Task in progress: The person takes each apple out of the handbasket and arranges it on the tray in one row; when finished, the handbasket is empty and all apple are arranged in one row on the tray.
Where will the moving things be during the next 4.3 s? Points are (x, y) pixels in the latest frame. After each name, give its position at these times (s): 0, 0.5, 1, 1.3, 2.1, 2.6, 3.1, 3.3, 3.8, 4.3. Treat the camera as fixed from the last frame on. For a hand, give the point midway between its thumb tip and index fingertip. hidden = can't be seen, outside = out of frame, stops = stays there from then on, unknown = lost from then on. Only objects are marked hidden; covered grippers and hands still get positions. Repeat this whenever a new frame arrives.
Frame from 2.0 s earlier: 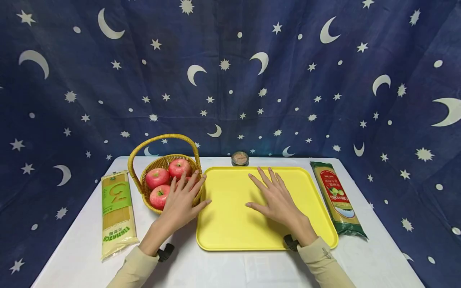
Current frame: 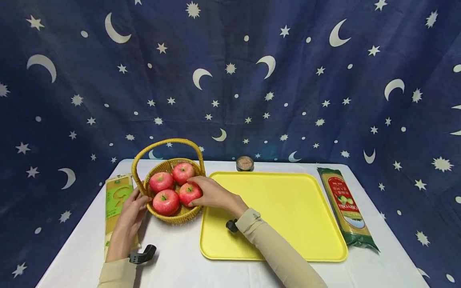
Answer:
red apple: (190, 194) (189, 194) (188, 193) (190, 189) (207, 189) (218, 185) (230, 184) (229, 187) (230, 190) (230, 192)
right hand: (188, 193) (186, 195) (186, 193) (187, 190) (202, 191) (214, 186) (227, 183) (226, 187) (228, 189) (226, 193)

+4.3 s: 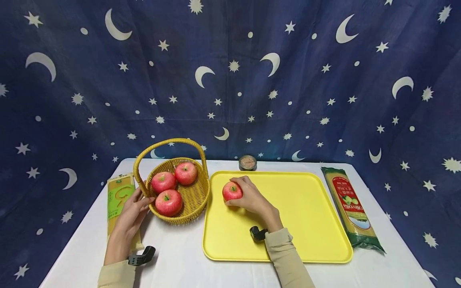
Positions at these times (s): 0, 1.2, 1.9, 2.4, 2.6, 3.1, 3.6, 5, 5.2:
red apple: (169, 202) (169, 202) (169, 202) (168, 201) (167, 201) (167, 202) (174, 200) (238, 184) (248, 181)
right hand: (229, 193) (205, 188) (175, 198) (166, 200) (166, 201) (167, 203) (172, 200) (238, 184) (248, 181)

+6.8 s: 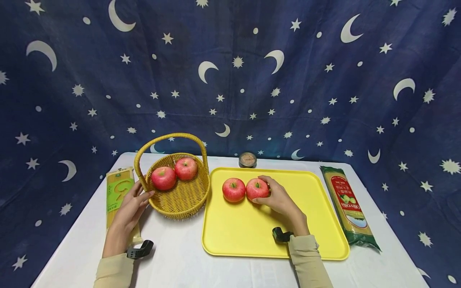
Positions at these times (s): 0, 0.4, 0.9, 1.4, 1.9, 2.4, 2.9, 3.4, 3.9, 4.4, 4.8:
red apple: (186, 169) (186, 169) (186, 169) (186, 169) (186, 169) (186, 169) (183, 171) (181, 170) (183, 177) (182, 189) (181, 188)
right hand: (257, 189) (259, 186) (248, 181) (220, 179) (197, 179) (184, 178) (176, 174) (175, 173) (177, 180) (178, 188) (178, 187)

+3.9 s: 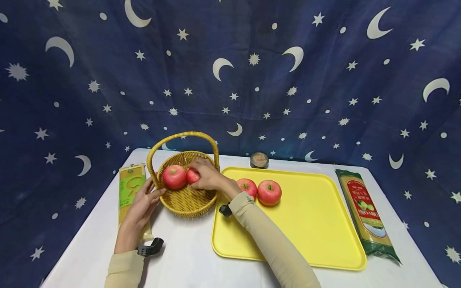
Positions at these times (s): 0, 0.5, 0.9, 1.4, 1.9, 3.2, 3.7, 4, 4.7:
red apple: (194, 175) (193, 187) (193, 187) (206, 186) (232, 187) (295, 180) (298, 185) (298, 189) (296, 191)
right hand: (189, 178) (190, 187) (189, 186) (203, 184) (229, 186) (295, 177) (298, 182) (298, 185) (294, 188)

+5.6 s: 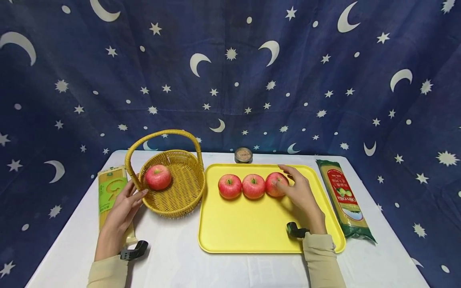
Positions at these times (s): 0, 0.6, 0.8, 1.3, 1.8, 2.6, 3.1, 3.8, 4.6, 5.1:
red apple: (158, 177) (158, 177) (158, 177) (158, 177) (158, 177) (158, 177) (157, 181) (161, 196) (170, 193) (177, 190)
right hand: (279, 174) (246, 173) (233, 173) (201, 179) (177, 177) (160, 175) (157, 181) (160, 199) (169, 194) (176, 189)

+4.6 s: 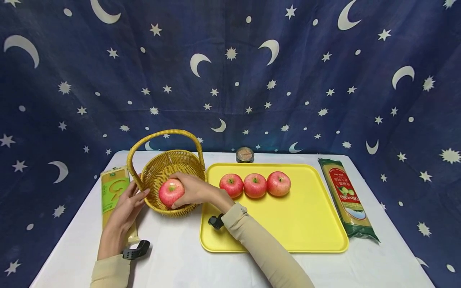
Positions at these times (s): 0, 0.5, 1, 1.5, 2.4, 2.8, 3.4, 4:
red apple: (171, 193) (179, 190) (194, 193) (225, 193) (289, 185) (305, 182) (304, 183) (303, 185)
right hand: (170, 193) (177, 189) (193, 192) (225, 193) (291, 184) (309, 181) (308, 181) (305, 184)

